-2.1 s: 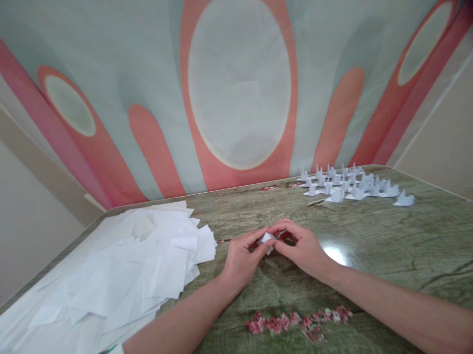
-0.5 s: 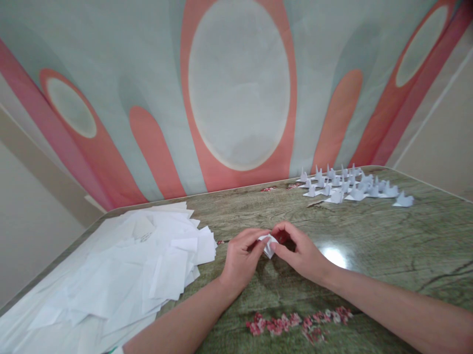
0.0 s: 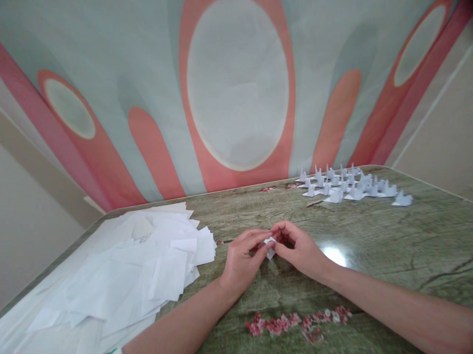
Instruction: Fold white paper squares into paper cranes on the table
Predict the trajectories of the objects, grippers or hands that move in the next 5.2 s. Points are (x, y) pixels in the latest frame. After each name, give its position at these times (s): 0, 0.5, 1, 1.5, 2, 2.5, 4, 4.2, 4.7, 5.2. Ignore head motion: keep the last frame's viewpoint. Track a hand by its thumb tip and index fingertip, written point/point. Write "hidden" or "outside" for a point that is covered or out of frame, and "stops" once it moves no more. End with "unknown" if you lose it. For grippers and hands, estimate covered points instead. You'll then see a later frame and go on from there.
left hand: (271, 245)/(276, 238) (269, 245)/(276, 239) (272, 248)/(275, 236) (270, 246)/(276, 238) (270, 247)/(275, 240) (268, 247)/(275, 240) (269, 246)/(273, 235) (269, 247)/(271, 233) stops
right hand: (272, 243)/(272, 236) (272, 243)/(273, 240) (273, 242)/(273, 239) (274, 242)/(274, 240) (273, 242)/(273, 241) (273, 244)/(273, 246) (271, 241)/(273, 236) stops

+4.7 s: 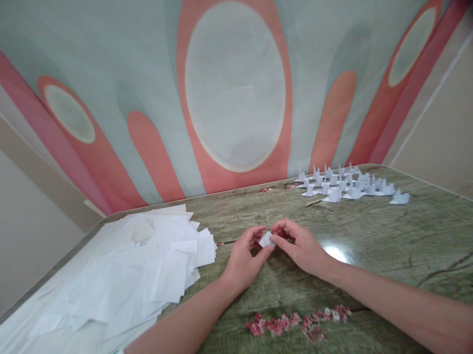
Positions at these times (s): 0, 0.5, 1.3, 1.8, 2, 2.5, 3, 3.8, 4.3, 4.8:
left hand: (273, 250)/(268, 229) (272, 248)/(267, 231) (266, 238)/(269, 232) (267, 239)/(271, 229) (266, 239)/(269, 229) (266, 239)/(269, 229) (267, 238)/(271, 232) (268, 239)/(269, 236) stops

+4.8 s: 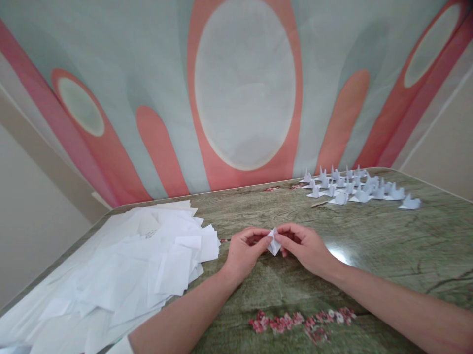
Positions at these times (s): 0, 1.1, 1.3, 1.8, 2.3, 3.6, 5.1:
small folded white paper: (273, 243) (274, 243) (273, 243) (273, 244) (273, 247) (274, 254) (274, 251)
left hand: (273, 240)/(272, 237) (270, 242)/(273, 240) (269, 242)/(273, 241) (273, 243)/(274, 241) (272, 244)/(274, 241) (275, 245)/(274, 246) (272, 246)/(269, 246)
right hand: (277, 238)/(274, 237) (276, 246)/(273, 242) (279, 244)/(273, 242) (279, 243)/(275, 243) (279, 243)/(275, 246) (277, 248)/(277, 253) (276, 245)/(275, 249)

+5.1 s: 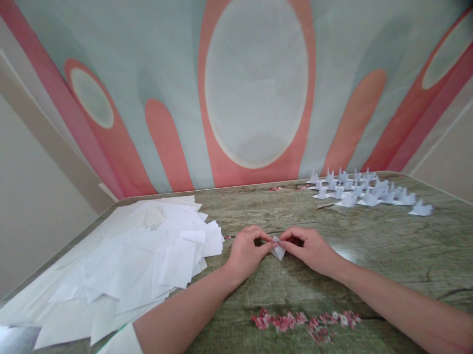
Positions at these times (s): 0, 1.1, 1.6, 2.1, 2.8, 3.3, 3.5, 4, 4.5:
small folded white paper: (278, 250) (277, 253) (279, 253) (279, 253) (278, 247) (276, 251) (277, 248) (275, 239) (277, 242)
left hand: (277, 244)/(274, 244) (267, 250)/(276, 250) (274, 264)/(277, 257) (277, 271)/(283, 263) (273, 279)/(285, 266) (264, 241)/(271, 238) (269, 241)/(275, 242) (271, 240)/(269, 247) (274, 244)/(274, 244)
right hand: (281, 243)/(279, 247) (288, 252)/(278, 253) (292, 253)/(282, 256) (294, 253)/(280, 256) (282, 250)/(282, 247) (281, 251)/(283, 248) (281, 245)/(283, 247) (278, 247)/(286, 254) (283, 244)/(280, 247)

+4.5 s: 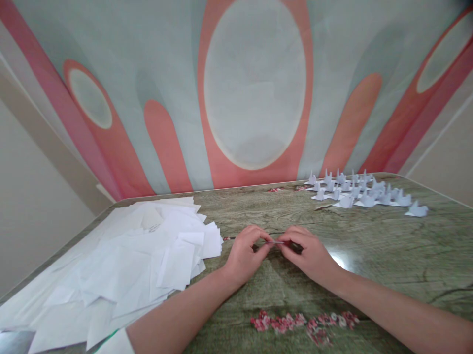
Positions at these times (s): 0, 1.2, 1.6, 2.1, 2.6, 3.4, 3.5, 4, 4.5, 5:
left hand: (273, 245)/(273, 246) (272, 250)/(276, 245) (272, 250)/(277, 244) (272, 250)/(277, 245) (271, 250)/(277, 244) (274, 252)/(275, 236) (275, 253)/(276, 236) (271, 249)/(273, 237) stops
right hand: (282, 245)/(279, 248) (286, 237)/(287, 239) (282, 238)/(285, 240) (282, 238)/(285, 241) (283, 239)/(284, 240) (279, 242)/(275, 242) (279, 241)/(275, 242) (278, 242)/(276, 244) (283, 236)/(279, 238) (278, 239)/(274, 241)

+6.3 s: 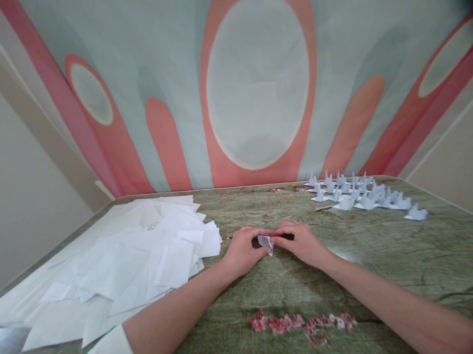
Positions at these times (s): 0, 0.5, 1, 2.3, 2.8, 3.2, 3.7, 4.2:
left hand: (270, 251)/(273, 237) (269, 248)/(273, 234) (273, 244)/(275, 236) (270, 243)/(278, 241) (271, 249)/(276, 243) (270, 248)/(276, 245) (270, 250)/(277, 247) (272, 253)/(275, 249)
right hand: (271, 239)/(270, 240) (270, 242)/(272, 240) (274, 243)/(274, 242) (274, 243)/(270, 244) (276, 244)/(275, 248) (277, 245)/(275, 250) (277, 247)/(275, 250) (282, 250)/(275, 251)

